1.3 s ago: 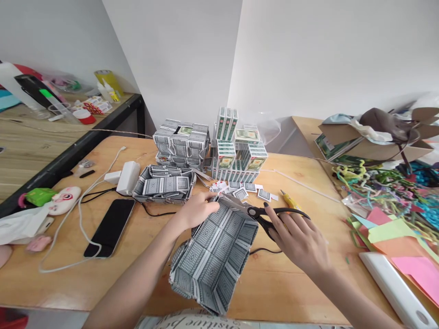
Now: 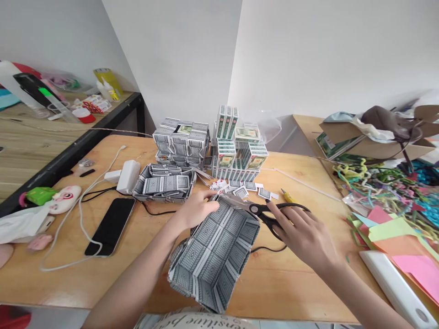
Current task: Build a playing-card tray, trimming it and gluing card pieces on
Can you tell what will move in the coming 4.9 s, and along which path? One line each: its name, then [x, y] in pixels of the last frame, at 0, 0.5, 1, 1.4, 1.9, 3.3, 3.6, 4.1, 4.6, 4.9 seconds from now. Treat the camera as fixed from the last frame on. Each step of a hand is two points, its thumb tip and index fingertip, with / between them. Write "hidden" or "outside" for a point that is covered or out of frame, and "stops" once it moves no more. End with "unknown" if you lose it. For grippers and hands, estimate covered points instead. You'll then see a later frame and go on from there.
black-handled scissors: [261, 213] [261, 212] [262, 216] [264, 220] [264, 215] [267, 220] [267, 218] [268, 218] [269, 216] [270, 222]
left hand: [216, 206]/[224, 207] [216, 206]/[218, 210] [216, 208]/[226, 206] [217, 211]/[228, 203] [216, 209]/[225, 201] [219, 210]/[228, 198] stops
right hand: [276, 222]/[268, 203] [278, 219]/[271, 206] [276, 226]/[269, 205] [272, 234]/[263, 214] [282, 225]/[271, 206] [272, 236]/[260, 223] [276, 231]/[269, 209] [283, 227]/[274, 207] [285, 228]/[278, 211] [278, 233]/[276, 214]

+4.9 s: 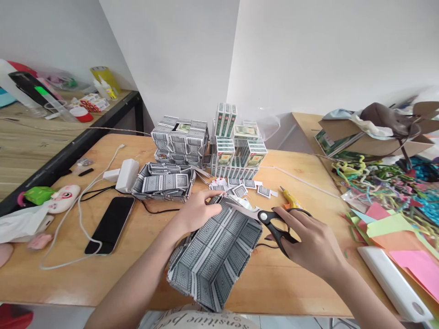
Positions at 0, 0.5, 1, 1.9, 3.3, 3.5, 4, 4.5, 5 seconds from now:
right hand: [277, 230]/[275, 211] [282, 226]/[275, 211] [278, 225]/[272, 208] [272, 234]/[259, 222] [281, 242]/[265, 227] [275, 239]/[269, 210] [282, 228]/[279, 207] [283, 227]/[277, 209] [284, 224]/[276, 205]

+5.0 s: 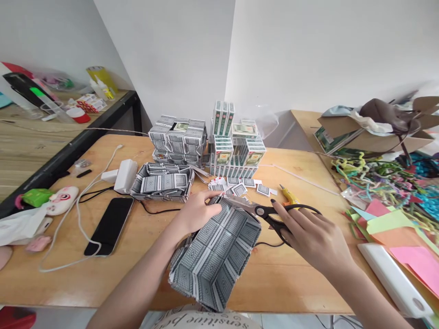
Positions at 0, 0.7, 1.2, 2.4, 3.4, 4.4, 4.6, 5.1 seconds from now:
black-handled scissors: [267, 214] [263, 218] [266, 221] [264, 215] [263, 212] [260, 212] [258, 215] [263, 218]
right hand: [283, 223]/[275, 204] [271, 234]/[260, 214] [275, 240]/[270, 244] [276, 225]/[266, 206] [278, 221]/[273, 203] [271, 221]/[263, 204] [263, 227]/[255, 211] [273, 236]/[256, 224]

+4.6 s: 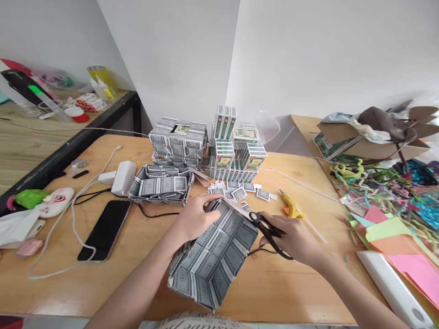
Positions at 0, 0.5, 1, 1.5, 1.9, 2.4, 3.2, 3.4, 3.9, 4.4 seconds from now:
playing-card tray: [213, 256] [214, 260] [213, 257] [207, 254] [210, 256] [210, 256] [217, 254] [216, 254] [219, 255] [220, 229]
black-handled scissors: [259, 222] [265, 226] [262, 224] [254, 224] [257, 245] stops
left hand: [216, 212]/[224, 196] [219, 215]/[227, 202] [217, 213]/[226, 200] [211, 210]/[217, 197] [216, 215]/[223, 199] [220, 216]/[225, 202] [223, 217]/[230, 201] [224, 215]/[229, 200] [224, 216]/[231, 201] [215, 219]/[218, 184]
right hand: [264, 233]/[256, 217] [274, 244]/[257, 231] [270, 245]/[255, 225] [261, 232]/[258, 217] [249, 211]/[242, 208] [233, 203]/[229, 208] [238, 208]/[244, 209] [236, 207]/[244, 208] [232, 209]/[241, 213] [240, 211]/[231, 203]

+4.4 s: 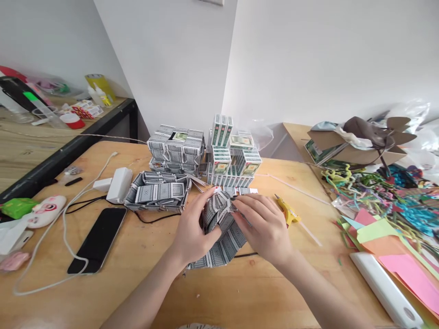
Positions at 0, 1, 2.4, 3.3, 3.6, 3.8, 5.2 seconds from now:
playing-card tray: [219, 234] [211, 242] [221, 251] [224, 246] [220, 245] [214, 249] [214, 235]
left hand: [214, 225]/[217, 190] [211, 197]/[220, 193] [222, 186]/[224, 190] [221, 193]/[223, 174] [221, 207]/[230, 183] [220, 195]/[228, 188] [218, 190]/[226, 188]
right hand: [238, 215]/[229, 208] [223, 203]/[218, 198] [235, 202]/[226, 195] [238, 201]/[231, 195] [236, 201]/[227, 189] [232, 201]/[223, 190] [238, 199]/[231, 197]

